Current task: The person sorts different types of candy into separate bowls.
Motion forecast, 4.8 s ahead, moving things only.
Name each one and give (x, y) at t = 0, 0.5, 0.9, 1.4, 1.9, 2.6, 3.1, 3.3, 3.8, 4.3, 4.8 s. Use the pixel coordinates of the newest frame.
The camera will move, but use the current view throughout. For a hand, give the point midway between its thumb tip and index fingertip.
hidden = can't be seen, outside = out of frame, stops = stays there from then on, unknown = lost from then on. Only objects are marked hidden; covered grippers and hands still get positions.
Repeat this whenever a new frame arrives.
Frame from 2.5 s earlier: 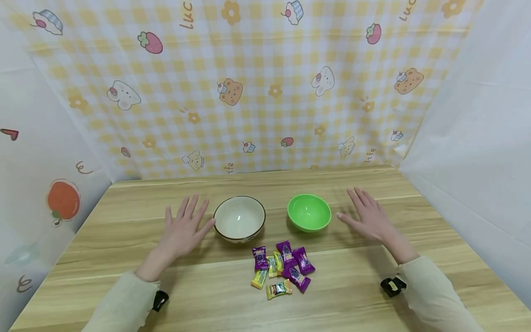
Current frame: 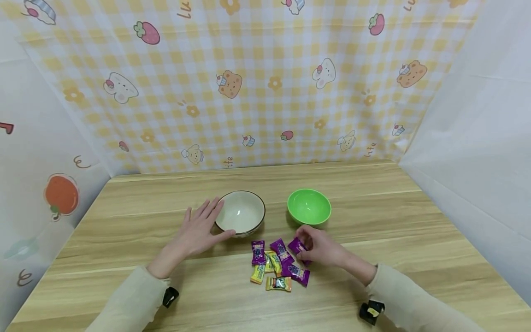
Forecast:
purple wrapped candy: (299, 249) (299, 229) (295, 215) (283, 207) (266, 204) (250, 201) (238, 218) stops
right hand: (294, 250) (294, 227) (289, 212) (278, 203) (261, 200) (244, 197) (241, 199) (244, 199) (255, 205) (268, 224) (275, 240)

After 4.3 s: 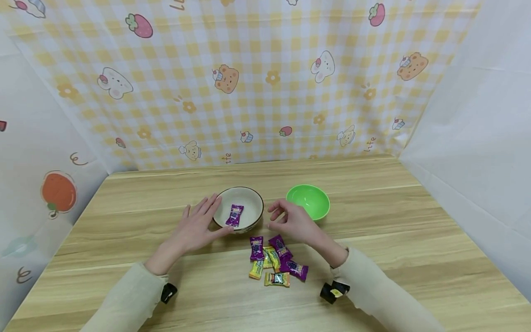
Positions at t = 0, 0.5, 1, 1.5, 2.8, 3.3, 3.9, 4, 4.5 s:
purple wrapped candy: (280, 248) (280, 248) (278, 245) (276, 245) (281, 238) (279, 223) (268, 208) (265, 208) (254, 201)
right hand: (265, 221) (273, 237) (275, 243) (270, 245) (273, 236) (270, 220) (259, 205) (256, 203) (244, 197)

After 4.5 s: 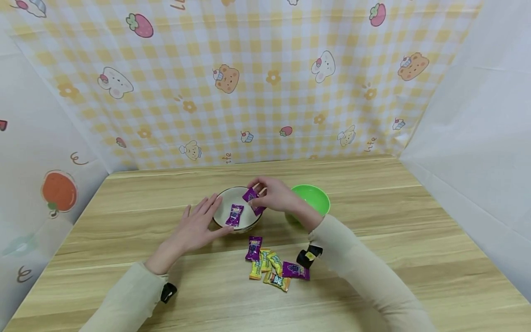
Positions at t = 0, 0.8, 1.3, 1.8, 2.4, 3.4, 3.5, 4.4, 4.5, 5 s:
purple wrapped candy: (254, 201) (235, 220) stops
purple wrapped candy: (296, 271) (296, 271) (296, 271) (296, 271) (296, 271) (294, 267) (294, 265) (276, 227) (271, 221) (257, 207)
right hand: (244, 197) (240, 194) (251, 208) (268, 226) (288, 263) (290, 273) (289, 271) (269, 226) (264, 220) (251, 204)

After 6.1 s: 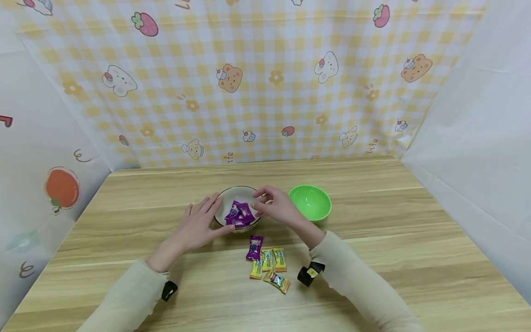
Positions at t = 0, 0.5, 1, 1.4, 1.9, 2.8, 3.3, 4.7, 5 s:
purple wrapped candy: (255, 248) (255, 248) (255, 248) (255, 248) (256, 248) (251, 248) (250, 251) (259, 213) (252, 201)
right hand: (249, 203) (258, 231) (256, 238) (249, 241) (252, 244) (250, 251) (247, 254) (256, 213) (250, 201)

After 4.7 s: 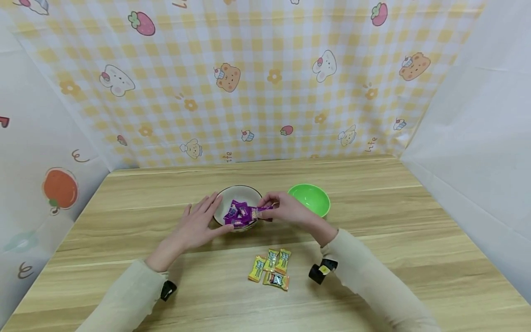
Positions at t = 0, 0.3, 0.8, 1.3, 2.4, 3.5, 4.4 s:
purple wrapped candy: (258, 212) (250, 201) (228, 213) stops
right hand: (255, 213) (248, 200) (246, 197) (267, 200) (304, 202) stops

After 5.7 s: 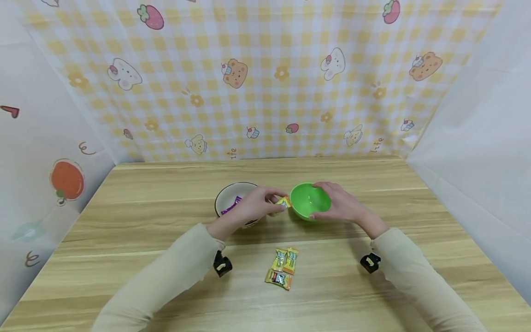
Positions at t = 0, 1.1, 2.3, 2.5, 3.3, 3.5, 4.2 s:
yellow wrapped candy: (283, 202) hidden (304, 204) stops
yellow wrapped candy: (279, 260) (279, 260) (278, 259) (278, 258) (278, 242) (281, 236) (293, 199)
left hand: (285, 204) (307, 191) (280, 253) (283, 256) (281, 249) (284, 242) (295, 203)

